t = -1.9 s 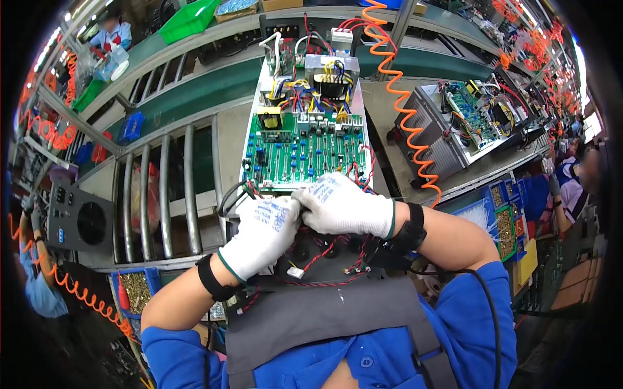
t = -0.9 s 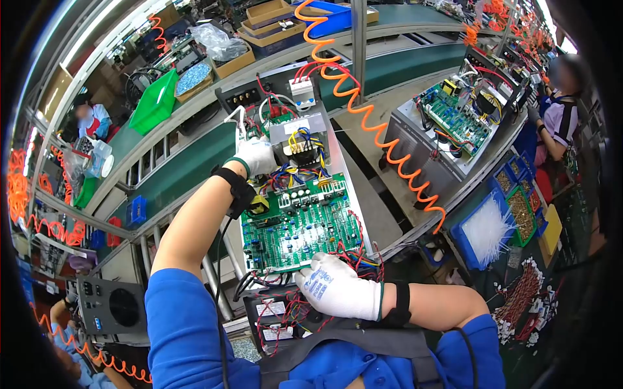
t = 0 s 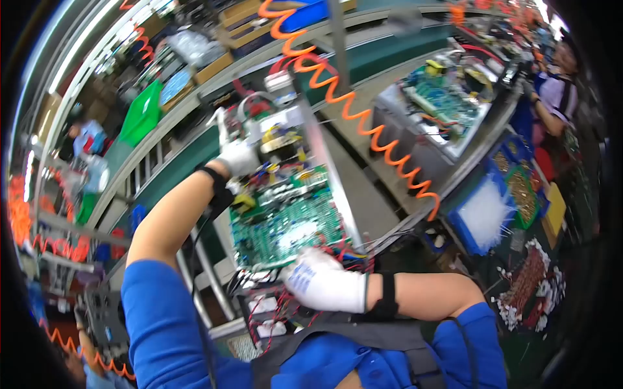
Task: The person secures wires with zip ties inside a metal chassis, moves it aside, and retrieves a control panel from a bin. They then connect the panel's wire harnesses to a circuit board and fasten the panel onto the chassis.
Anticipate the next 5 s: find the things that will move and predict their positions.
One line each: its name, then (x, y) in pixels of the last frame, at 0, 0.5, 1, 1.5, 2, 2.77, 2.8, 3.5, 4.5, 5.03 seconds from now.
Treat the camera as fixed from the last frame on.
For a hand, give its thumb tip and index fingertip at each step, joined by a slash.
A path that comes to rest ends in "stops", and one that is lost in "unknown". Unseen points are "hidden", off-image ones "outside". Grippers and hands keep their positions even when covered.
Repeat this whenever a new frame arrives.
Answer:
dark gray control panel with wire harnesses: (290, 313) (290, 313) (290, 313) (290, 313) (290, 313) (290, 313) (290, 313) (290, 313) (290, 313) (304, 305)
left hand: (247, 164)/(245, 162) (247, 160)/(242, 157) (249, 158)/(246, 156) (250, 159)/(248, 155) (251, 159)/(247, 155) (261, 154)/(255, 146) (261, 153)/(254, 145) (223, 114)/(220, 99) (201, 159)/(198, 147) (258, 325)/(267, 315)
right hand: (305, 287)/(305, 284) (298, 283)/(302, 277) (297, 286)/(301, 280) (295, 282)/(301, 277) (287, 285)/(293, 276) (288, 287)/(293, 279) (288, 286)/(293, 280) (294, 288)/(291, 277) (229, 140)/(228, 140) (230, 106)/(227, 111)

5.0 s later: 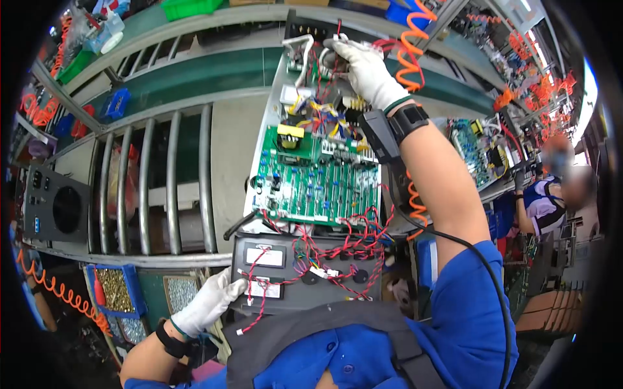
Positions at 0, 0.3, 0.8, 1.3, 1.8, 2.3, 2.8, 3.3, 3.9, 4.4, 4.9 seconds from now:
dark gray control panel with wire harnesses: (308, 273) (306, 273) (328, 223) stops
thick white cable: (307, 52) (307, 52) (307, 52) (296, 65) (281, 85) hidden hidden hidden hidden hidden (288, 60)
left hand: (251, 282)/(254, 271) (236, 269)/(255, 271) (224, 210)/(213, 219) (300, 47)/(302, 46) (286, 70)/(286, 71) (304, 71)/(301, 71) (300, 76)/(305, 76) (298, 79)/(300, 80) (301, 69)/(302, 69) (300, 69)/(298, 66) (296, 77)/(298, 78)
right hand: (338, 43)/(326, 44) (338, 31)/(334, 30) (319, 51)/(321, 57) (313, 52)/(315, 55) (315, 59)/(319, 60) (318, 69)/(323, 70) (335, 63)/(335, 61) (323, 73)/(324, 71) (320, 56)/(321, 56) (306, 56)/(310, 56) (319, 61)/(317, 63)

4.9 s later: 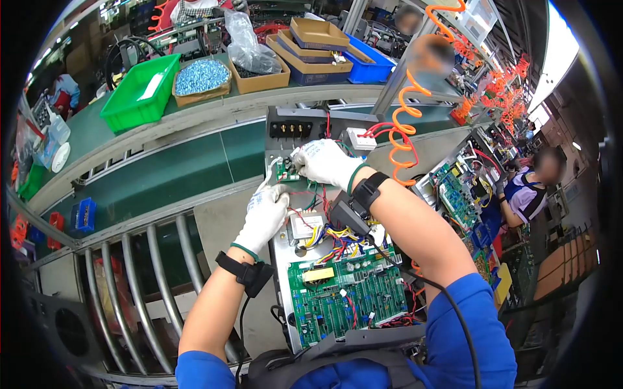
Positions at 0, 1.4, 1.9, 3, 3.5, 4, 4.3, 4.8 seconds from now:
dark gray control panel with wire harnesses: (365, 339) (365, 339) (365, 339) (365, 339) (365, 339) (379, 352) outside (376, 377)
thick white cable: (270, 173) (271, 176) (274, 211) (267, 177) (266, 176) (280, 215) stops
left hand: (285, 196)/(285, 192) (284, 195)/(286, 188) (276, 181)/(279, 183) (281, 190)/(284, 190) (288, 204)/(290, 189) (335, 376)/(330, 357) outside outside
right hand: (304, 169)/(301, 169) (295, 173)/(292, 168) (285, 186)/(286, 179) (295, 173)/(300, 168) (298, 177)/(298, 164) (429, 353)/(425, 332) (442, 382)/(447, 375) (435, 374)/(433, 368)

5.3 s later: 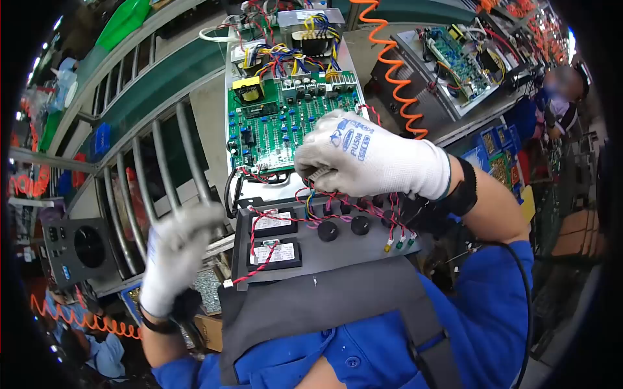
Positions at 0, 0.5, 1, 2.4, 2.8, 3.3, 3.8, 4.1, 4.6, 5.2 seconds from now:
left hand: (206, 233)/(223, 215) (313, 194)/(310, 181) (311, 193)/(314, 192) (302, 189)/(304, 182) (290, 185)/(291, 190) (234, 165)/(237, 166) (208, 192)/(210, 183) (225, 178)/(231, 173) (217, 178)/(222, 174) (216, 170)/(219, 165)
right hand: (322, 177)/(312, 169) (353, 197)/(343, 161) (349, 186)/(340, 173) (361, 227)/(349, 213) (358, 200)/(346, 184) (335, 185)/(330, 176) (299, 172)/(304, 164) (313, 167)/(313, 156) (311, 161)/(310, 149) (304, 158)/(301, 150)

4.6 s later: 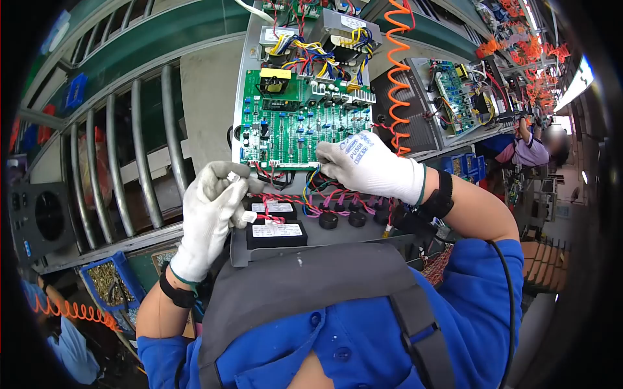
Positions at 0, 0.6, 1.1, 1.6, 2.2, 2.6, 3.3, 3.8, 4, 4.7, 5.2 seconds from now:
left hand: (242, 176)/(244, 171) (241, 168)/(241, 160) (247, 166)/(248, 162) (237, 167)/(237, 155) (251, 165)/(252, 138) (272, 150)/(274, 152) (232, 185)/(233, 170) (239, 184)/(231, 161) (236, 186)/(231, 161) (252, 167)/(256, 167) (269, 186)/(262, 190)
right hand: (326, 169)/(326, 158) (320, 166)/(317, 156) (318, 169)/(318, 158) (346, 188)/(340, 172) (265, 180)/(248, 152) (287, 157)/(284, 147) (267, 173)/(265, 163) (269, 178)/(269, 172) (264, 174)/(266, 165) (301, 179)/(292, 175) (292, 184)/(289, 177)

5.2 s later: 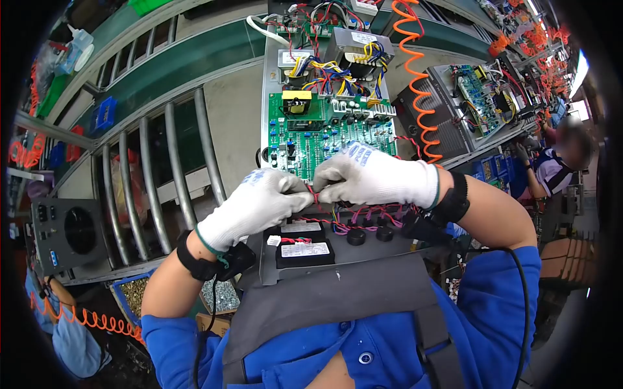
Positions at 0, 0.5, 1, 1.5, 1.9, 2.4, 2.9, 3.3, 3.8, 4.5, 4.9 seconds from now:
dark gray control panel with wire harnesses: (345, 245) (345, 245) (345, 245) (357, 237) (355, 237) (357, 233) (358, 235) (360, 236) (363, 235) (355, 238) (357, 235)
left hand: (307, 200)/(301, 205) (309, 210)/(304, 210) (275, 221)/(284, 197) (262, 241)/(279, 225) (261, 238)/(281, 222) (265, 245)/(279, 223) (264, 247)/(278, 224) (259, 244)/(277, 219) (263, 250)/(277, 218) (260, 241)/(279, 218) (261, 249)/(276, 204)
right hand: (329, 198)/(326, 192) (323, 181)/(318, 182) (337, 176)/(337, 173) (332, 184)/(326, 180) (331, 184)/(325, 178) (310, 195)/(278, 167) (344, 185)/(325, 175) (322, 184)/(318, 179) (321, 186)/(321, 181) (327, 221)/(328, 217) (334, 168)/(327, 170)

